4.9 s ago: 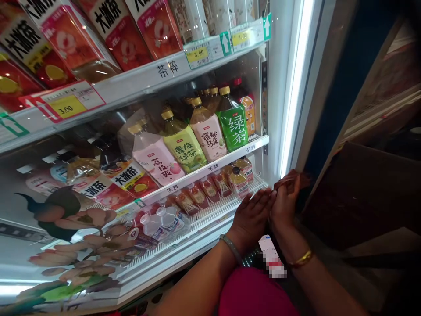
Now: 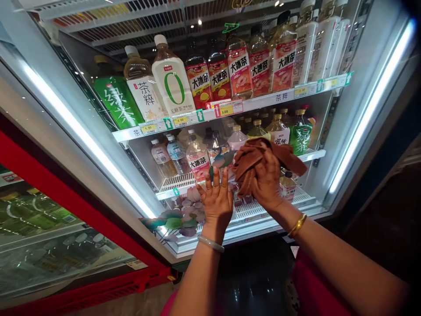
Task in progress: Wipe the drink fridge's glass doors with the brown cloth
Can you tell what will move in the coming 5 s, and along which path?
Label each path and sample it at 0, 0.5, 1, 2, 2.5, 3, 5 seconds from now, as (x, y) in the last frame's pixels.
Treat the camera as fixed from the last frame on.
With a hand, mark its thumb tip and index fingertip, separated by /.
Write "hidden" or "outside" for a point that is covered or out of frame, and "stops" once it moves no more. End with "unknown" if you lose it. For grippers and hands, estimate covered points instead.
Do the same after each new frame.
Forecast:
brown cloth: (262, 159) (265, 166) (265, 174) (236, 185) (231, 208) (213, 235) (274, 288)
left hand: (227, 188)/(224, 171) (224, 188)/(221, 170) (225, 188)/(222, 170) (215, 198)/(209, 179) (212, 197)/(213, 189) (186, 200)/(202, 196) (199, 293)/(197, 259)
right hand: (253, 172)/(251, 154) (257, 174)/(256, 161) (259, 179)/(255, 168) (230, 194)/(218, 187) (233, 193)/(228, 194) (247, 214)/(259, 240) (297, 219)/(291, 209)

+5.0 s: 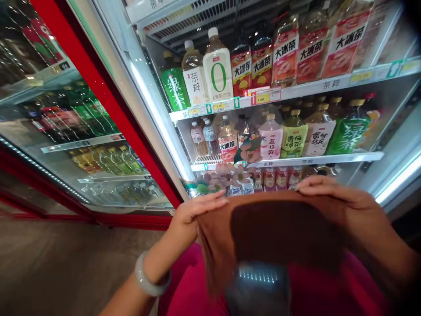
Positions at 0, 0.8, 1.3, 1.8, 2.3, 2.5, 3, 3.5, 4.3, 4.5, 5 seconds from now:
brown cloth: (270, 233) (235, 180) (258, 152) (247, 142) (224, 151) (223, 163) (223, 160) (218, 154) (230, 144) (221, 154) (218, 161)
left hand: (218, 219)/(219, 203) (229, 178)/(232, 169) (231, 147)/(245, 141) (203, 157)/(198, 141) (209, 160)/(202, 144) (212, 162)/(201, 145) (212, 163)/(201, 145) (210, 163)/(202, 145) (206, 161)/(199, 145) (206, 162)/(197, 145) (202, 164)/(195, 146)
right hand: (305, 198)/(303, 191) (249, 211)/(235, 185) (257, 174)/(254, 161) (231, 162)/(230, 141) (220, 166)/(215, 151) (221, 175)/(212, 168) (219, 173)/(213, 160) (221, 168)/(210, 159) (227, 164)/(215, 156) (219, 168)/(208, 162) (219, 173)/(209, 169)

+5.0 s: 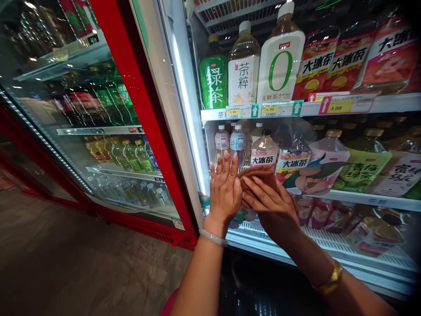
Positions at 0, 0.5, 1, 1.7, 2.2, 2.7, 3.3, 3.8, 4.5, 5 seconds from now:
brown cloth: (260, 180) (255, 176) (242, 167) (221, 130) (263, 134) (344, 127) (406, 127) (360, 130) outside outside
left hand: (236, 179)/(235, 156) (231, 179)/(229, 154) (219, 166)/(216, 142) (204, 146)/(198, 121) (226, 140)/(226, 112) (265, 149)/(270, 114) (301, 148)/(317, 110) (309, 148)/(325, 112) (322, 148)/(342, 109) (330, 149)/(351, 111)
right hand: (258, 196)/(245, 188) (249, 190)/(237, 181) (239, 184)/(226, 175) (217, 155)/(206, 142) (262, 155)/(248, 141) (324, 157)/(314, 133) (369, 161)/(364, 134) (364, 165)/(354, 136) (406, 167)/(413, 136) outside

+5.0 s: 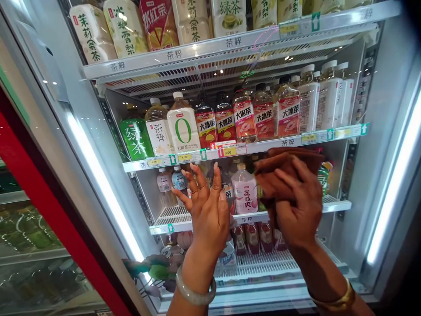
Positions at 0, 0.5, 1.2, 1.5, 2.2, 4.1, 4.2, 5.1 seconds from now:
brown cloth: (286, 174) (294, 174) (263, 176) (333, 169) (343, 157) (314, 151) (351, 146) (352, 144)
left hand: (218, 194)/(215, 167) (221, 194)/(218, 167) (231, 192)/(231, 163) (244, 195)/(247, 168) (262, 190)/(268, 160) (296, 181)/(297, 147) (305, 181)/(309, 148) (326, 171)/(327, 138)
right hand: (278, 195)/(270, 173) (288, 194)/(281, 174) (265, 203)/(251, 186) (317, 188)/(316, 168) (328, 182)/(331, 155) (325, 181)/(313, 157) (349, 178)/(345, 150) (362, 175)/(353, 150)

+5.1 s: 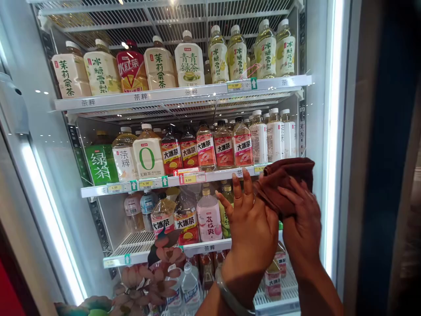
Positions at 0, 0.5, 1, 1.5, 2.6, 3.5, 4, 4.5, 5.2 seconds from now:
brown cloth: (284, 183) (294, 183) (299, 169) (269, 159) (226, 154) (172, 151) (146, 141) (128, 192) (106, 171)
left hand: (264, 206)/(262, 177) (267, 202)/(264, 173) (272, 188)/(270, 160) (254, 176)/(249, 150) (191, 181)/(193, 155) (139, 183)/(146, 156) (120, 187)/(121, 159) (96, 191)/(102, 164) (80, 195)/(67, 167)
right hand: (293, 211)/(284, 189) (289, 210)/(287, 187) (293, 193)/(294, 168) (277, 183)/(265, 162) (232, 178)/(216, 163) (179, 180)/(161, 160) (151, 178)/(136, 151) (105, 230)/(122, 188) (104, 186)/(86, 173)

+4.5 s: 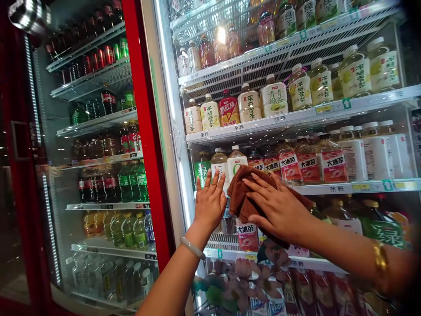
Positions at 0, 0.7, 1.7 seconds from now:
brown cloth: (253, 195) (238, 179) (223, 154)
left hand: (221, 192)/(225, 174) (209, 194)/(210, 175) (196, 184)/(196, 166)
right hand: (247, 219)/(245, 192) (237, 189)/(225, 180) (217, 166)/(207, 158)

